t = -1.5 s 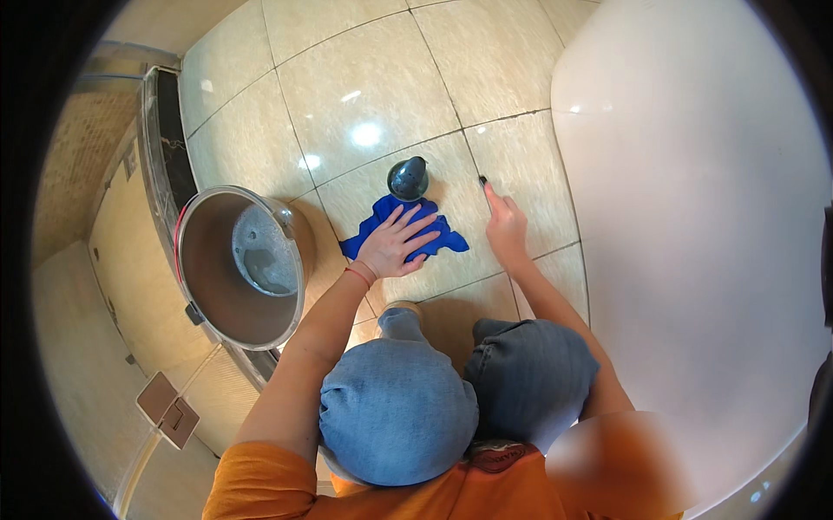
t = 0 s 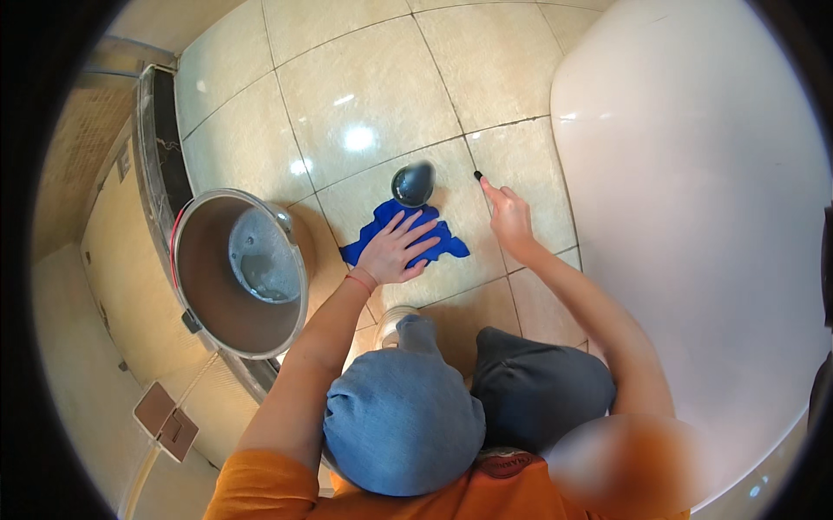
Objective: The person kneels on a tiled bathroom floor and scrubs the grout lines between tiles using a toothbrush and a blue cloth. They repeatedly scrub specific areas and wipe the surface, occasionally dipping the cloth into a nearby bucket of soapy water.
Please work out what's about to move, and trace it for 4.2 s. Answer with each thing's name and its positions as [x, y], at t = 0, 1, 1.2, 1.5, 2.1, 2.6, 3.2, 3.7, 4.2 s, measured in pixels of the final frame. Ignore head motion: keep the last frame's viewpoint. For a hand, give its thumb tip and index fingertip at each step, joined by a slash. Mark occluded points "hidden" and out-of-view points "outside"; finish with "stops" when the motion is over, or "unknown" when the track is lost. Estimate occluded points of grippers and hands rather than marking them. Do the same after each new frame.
blue cloth: [406, 234] [436, 219] [438, 218] [436, 218] [435, 218] [434, 218] [438, 219] [441, 219] [446, 230]
black toothbrush: [493, 200] [490, 206] [481, 181] [480, 184] [489, 208] [481, 189] [486, 188] [495, 216] [502, 245]
left hand: [422, 262]/[438, 239] [468, 251]/[474, 231] [470, 250]/[474, 231] [470, 248]/[473, 230] [469, 248]/[472, 231] [469, 247]/[474, 230] [470, 246]/[476, 230] [470, 245]/[478, 228] [473, 260]/[478, 247]
right hand: [498, 202]/[482, 178] [474, 199]/[472, 168] [471, 181]/[467, 151] [472, 185]/[467, 152] [474, 200]/[471, 168] [472, 190]/[468, 157] [477, 189]/[471, 159] [488, 213]/[481, 187] [493, 234]/[486, 208]

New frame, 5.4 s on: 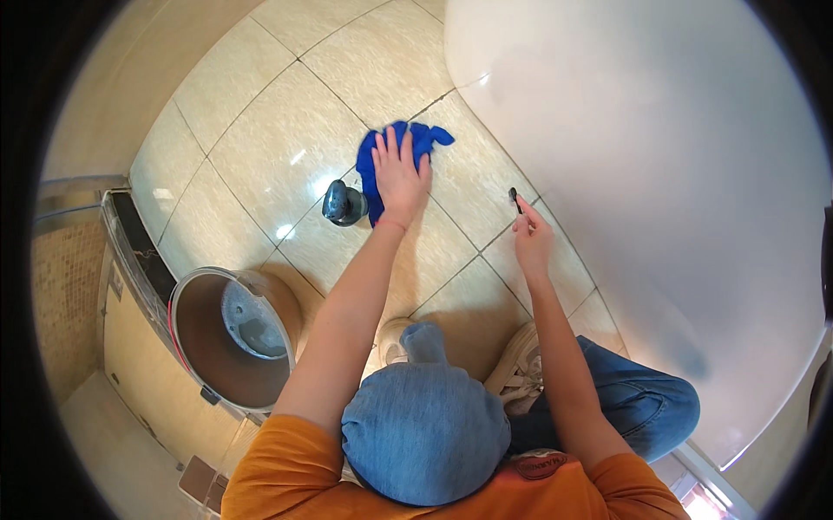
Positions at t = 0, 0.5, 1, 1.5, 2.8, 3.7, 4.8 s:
blue cloth: [394, 159] [436, 252] [414, 219] [414, 219] [414, 219] [359, 266] [280, 323]
black toothbrush: [523, 216] [488, 212] [432, 224] [357, 261] [350, 289] [392, 319] [334, 265]
grey-brown bucket: [238, 335] [238, 335] [238, 335] [195, 285] [195, 240] stops
left hand: [428, 159]/[412, 134] [464, 266]/[474, 239] [311, 352]/[308, 324] [233, 316]/[245, 297] [305, 312]/[309, 305] [382, 288]/[396, 272] [326, 325]/[302, 309]
right hand: [519, 217]/[517, 196] [487, 215]/[481, 195] [428, 228]/[420, 220] [351, 262]/[352, 267] [354, 291]/[334, 275] [392, 329]/[383, 309] [339, 267]/[312, 251]

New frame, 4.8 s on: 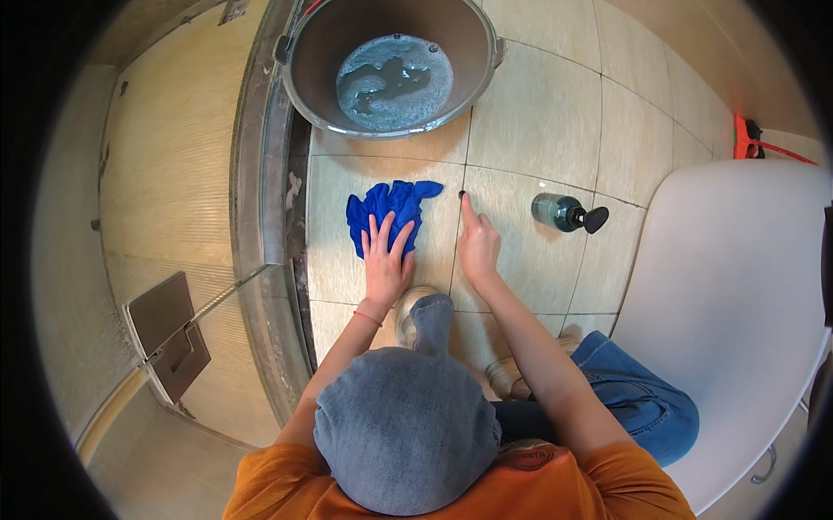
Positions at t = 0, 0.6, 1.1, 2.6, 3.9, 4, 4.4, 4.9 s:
black toothbrush: [470, 218] [479, 178] [474, 174] [466, 289] [460, 304] [460, 308] [458, 310] [461, 302]
right hand: [470, 223]/[466, 190] [476, 185]/[470, 156] [453, 169]/[438, 161] [461, 264]/[460, 270] [458, 285]/[457, 296] stops

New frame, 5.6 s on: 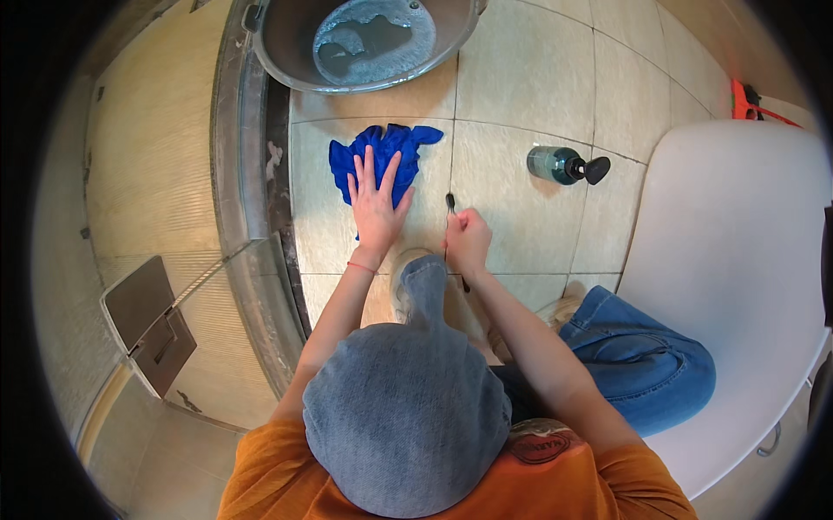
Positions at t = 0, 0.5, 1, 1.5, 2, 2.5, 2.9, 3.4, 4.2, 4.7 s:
blue cloth: [379, 162] [376, 166] [378, 170] [378, 172] [376, 171] [378, 170] [380, 172] [411, 195] [384, 216] [385, 216]
black toothbrush: [458, 242] [464, 190] [464, 170] [462, 178] [461, 156] [464, 152] [463, 170] [472, 163] [477, 210] [474, 181]
left hand: [409, 189]/[399, 153] [408, 166]/[407, 142] [412, 160]/[416, 142] [411, 160]/[414, 142] [408, 160]/[413, 141] [409, 159]/[414, 141] [413, 174]/[410, 148] [452, 216]/[464, 201] [414, 248]/[418, 234] [415, 245]/[419, 232]
right hand: [449, 216]/[452, 225] [459, 184]/[457, 170] [461, 169]/[459, 152] [461, 168]/[456, 153] [459, 147]/[455, 132] [463, 147]/[457, 128] [461, 164]/[454, 144] [470, 159]/[465, 143] [461, 190]/[453, 180] [466, 178]/[458, 167]

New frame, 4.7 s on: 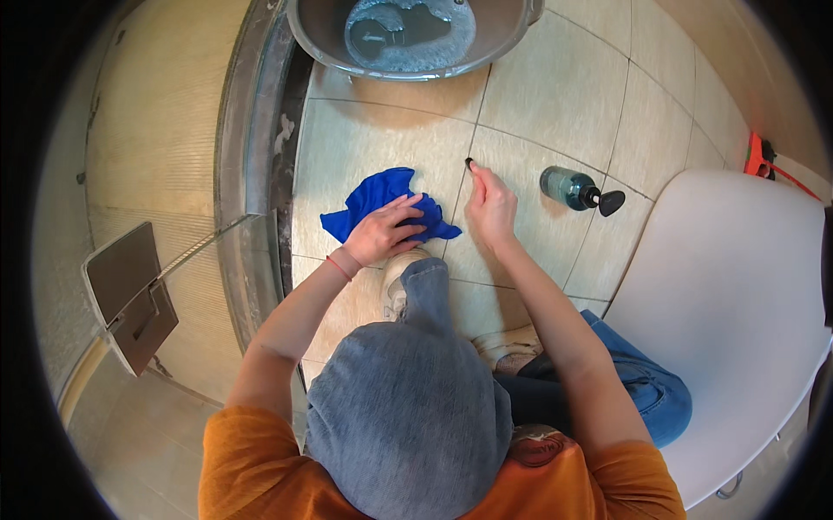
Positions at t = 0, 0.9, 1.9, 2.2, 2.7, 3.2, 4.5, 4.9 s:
blue cloth: [388, 209] [373, 187] [377, 184] [376, 183] [380, 185] [446, 117] [514, 166] [492, 133]
black toothbrush: [484, 190] [496, 227] [499, 238] [499, 229] [511, 173] [506, 158] [578, 290] [576, 224]
dark green pump bottle: [575, 190] [575, 190] [575, 190] [575, 190] [575, 190] [575, 190] [571, 135] [562, 93]
left hand: [414, 244]/[420, 232] [411, 196]/[408, 183] [412, 186]/[408, 174] [412, 186]/[409, 174] [422, 196]/[421, 180] [487, 142]/[495, 128] [537, 188]/[556, 164] [519, 154]/[540, 133]
right hand: [477, 186]/[470, 173] [475, 216]/[465, 207] [473, 240]/[462, 232] [472, 230]/[460, 220] [490, 154]/[485, 141] [498, 155]/[495, 141] [565, 289]/[567, 277] [565, 223]/[567, 217]

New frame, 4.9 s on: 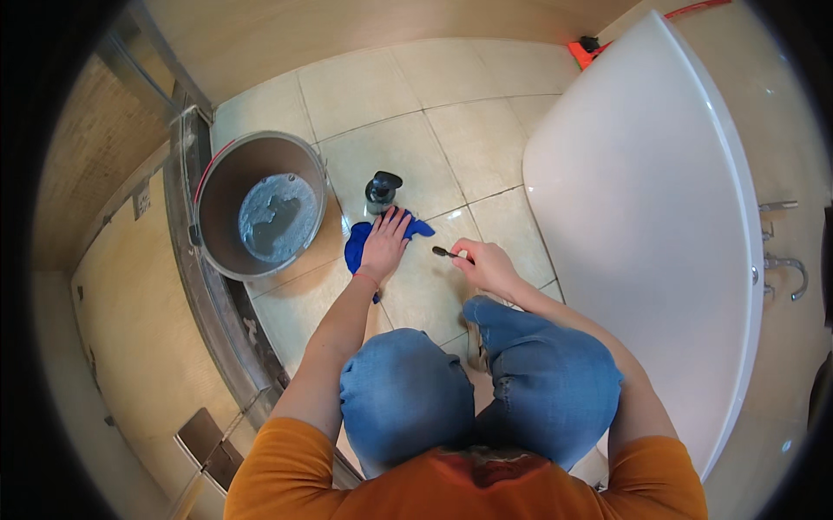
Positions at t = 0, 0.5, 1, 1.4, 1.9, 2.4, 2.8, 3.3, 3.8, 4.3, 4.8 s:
blue cloth: [380, 242] [328, 309] [347, 315] [347, 316] [349, 319] [349, 321] [349, 318] stops
black toothbrush: [463, 259] [440, 246] [528, 280] [461, 219] [449, 217] [433, 226] [408, 236] [409, 234] [403, 234] [405, 234] [397, 238]
left hand: [407, 241]/[408, 216] [373, 316]/[373, 291] [371, 321]/[372, 294] [369, 328]/[370, 302] [371, 330]/[372, 306] [371, 329]/[373, 305] stops
right hand: [455, 264]/[455, 259] [454, 337]/[444, 332] [514, 314]/[494, 322] [440, 227]/[440, 227] [428, 227]/[431, 226] [421, 228]/[424, 228] [396, 241]/[400, 240] [389, 244]/[393, 242] [385, 243]/[389, 242] [384, 245]/[389, 243] [379, 247]/[384, 244]

